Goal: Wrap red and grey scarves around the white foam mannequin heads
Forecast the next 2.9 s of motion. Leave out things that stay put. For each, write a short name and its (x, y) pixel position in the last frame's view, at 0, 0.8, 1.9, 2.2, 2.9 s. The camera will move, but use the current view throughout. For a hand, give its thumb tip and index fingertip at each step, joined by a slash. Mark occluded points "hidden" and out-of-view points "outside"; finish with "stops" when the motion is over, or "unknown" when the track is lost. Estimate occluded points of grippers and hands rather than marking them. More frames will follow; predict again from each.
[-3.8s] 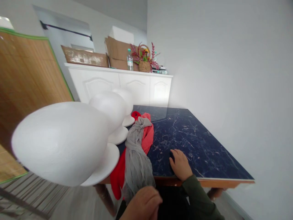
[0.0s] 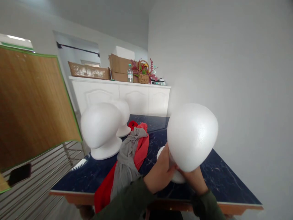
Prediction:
white foam mannequin head: (190, 140) (182, 140) stops
grey scarf: (127, 159) (129, 168) (119, 176) (114, 168) (128, 179)
left hand: (174, 164)/(174, 144) (122, 157)/(123, 152) (121, 175)/(125, 174) (141, 179)/(146, 176) (138, 188)/(143, 179)
right hand: (176, 164)/(178, 152) (179, 167)/(190, 154) (128, 170)/(124, 170) (133, 156)/(125, 166) (146, 171)/(139, 176)

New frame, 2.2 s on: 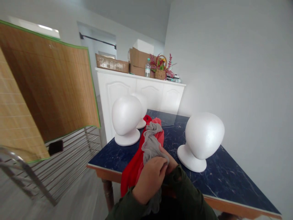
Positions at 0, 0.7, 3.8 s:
grey scarf: (152, 153) (165, 162) (212, 166)
left hand: (165, 167)/(168, 165) (158, 175)/(161, 168) (196, 170)/(205, 167)
right hand: (157, 147)/(149, 154) (169, 161)/(162, 165) (220, 165)/(214, 160)

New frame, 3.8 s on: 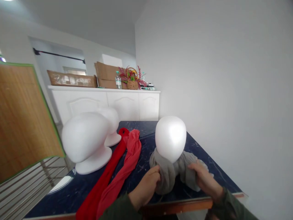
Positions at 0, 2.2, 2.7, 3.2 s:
white foam mannequin head: (170, 142) (169, 145) (183, 125) (186, 121)
grey scarf: (172, 172) (172, 187) (189, 167) (193, 155)
left hand: (163, 180)/(171, 173) (154, 185)/(150, 168) unknown
right hand: (188, 165)/(184, 161) (179, 179)/(184, 160) (181, 150)/(185, 137) unknown

